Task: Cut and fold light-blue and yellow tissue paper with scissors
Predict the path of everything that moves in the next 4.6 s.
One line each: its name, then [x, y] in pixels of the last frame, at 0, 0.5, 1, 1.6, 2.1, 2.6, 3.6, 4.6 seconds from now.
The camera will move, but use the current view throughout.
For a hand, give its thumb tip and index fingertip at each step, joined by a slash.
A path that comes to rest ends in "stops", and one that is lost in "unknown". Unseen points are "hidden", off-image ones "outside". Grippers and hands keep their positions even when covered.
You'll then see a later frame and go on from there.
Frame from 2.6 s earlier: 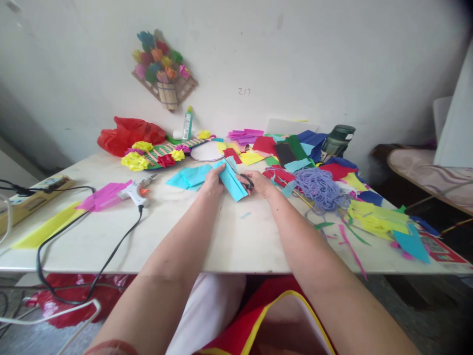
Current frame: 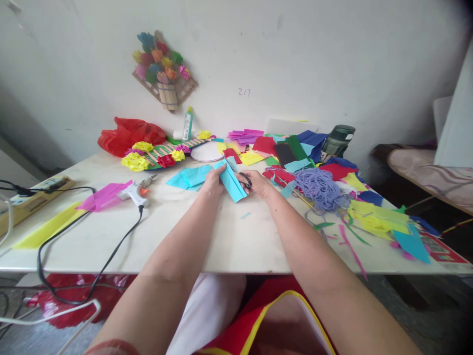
black-handled scissors: [244, 179] [245, 181] [245, 180] [244, 179] [247, 179] [246, 179] [266, 168] [265, 163]
small light-blue tissue scrap: hidden hidden hidden hidden [237, 165] [237, 166] [274, 156] hidden
right hand: [234, 175]/[241, 182] [234, 177]/[240, 183] [236, 173]/[240, 182] [234, 174]/[240, 181] [236, 172]/[241, 181] [236, 172]/[241, 180] [261, 158]/[263, 165] [257, 165]/[263, 168]

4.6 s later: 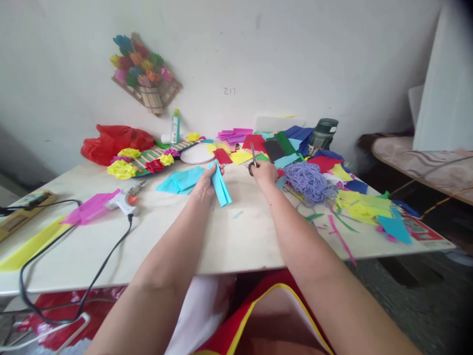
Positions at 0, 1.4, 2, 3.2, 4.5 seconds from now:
black-handled scissors: [253, 162] hidden [260, 177] stops
folded light-blue tissue strip: [221, 185] [224, 181] [230, 181] stops
left hand: [216, 165]/[218, 164] [220, 160]/[218, 161] [228, 162]/[225, 162] [192, 181]/[190, 175] [198, 178]/[199, 178]

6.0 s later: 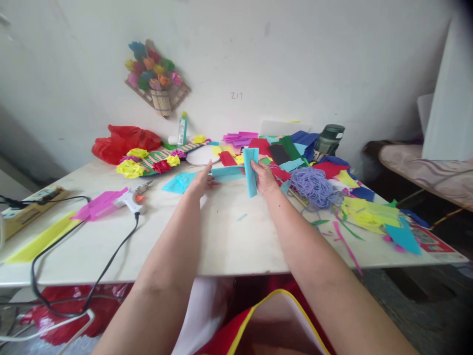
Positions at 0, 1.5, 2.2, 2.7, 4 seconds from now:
folded light-blue tissue strip: [251, 172] hidden [241, 188] stops
light-blue tissue sheet: [227, 174] [230, 190] [233, 198] stops
left hand: [210, 160]/[215, 170] [225, 184]/[227, 182] [229, 187]/[234, 181] [228, 184]/[231, 181] [232, 181]/[235, 177]

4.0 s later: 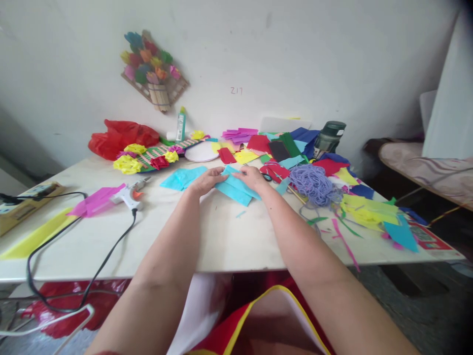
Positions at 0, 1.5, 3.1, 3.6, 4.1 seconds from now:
folded light-blue tissue strip: [241, 181] [229, 174] [227, 174] [222, 172] [219, 172]
light-blue tissue sheet: [234, 192] [224, 185] [221, 183] [218, 180] [217, 175]
left hand: [231, 178]/[234, 174] [218, 164]/[214, 172] [216, 164]/[212, 171] [212, 166]/[208, 172] unknown
right hand: [232, 174]/[243, 179] [235, 177]/[245, 178] [235, 179]/[227, 170] [234, 183]/[229, 176] [232, 173]/[229, 173]

